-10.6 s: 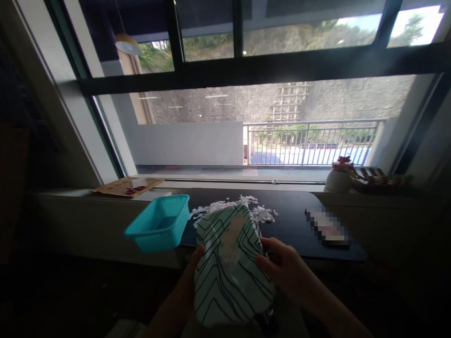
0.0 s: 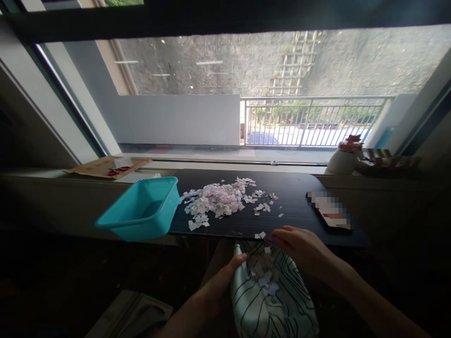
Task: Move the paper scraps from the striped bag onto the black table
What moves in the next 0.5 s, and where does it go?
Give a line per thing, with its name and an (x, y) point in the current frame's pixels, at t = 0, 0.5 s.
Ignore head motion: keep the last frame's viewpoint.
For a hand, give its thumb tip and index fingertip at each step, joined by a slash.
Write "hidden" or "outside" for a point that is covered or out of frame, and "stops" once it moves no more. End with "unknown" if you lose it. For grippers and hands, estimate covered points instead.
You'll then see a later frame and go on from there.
right hand: (277, 232)/(274, 236) (264, 235)/(258, 237)

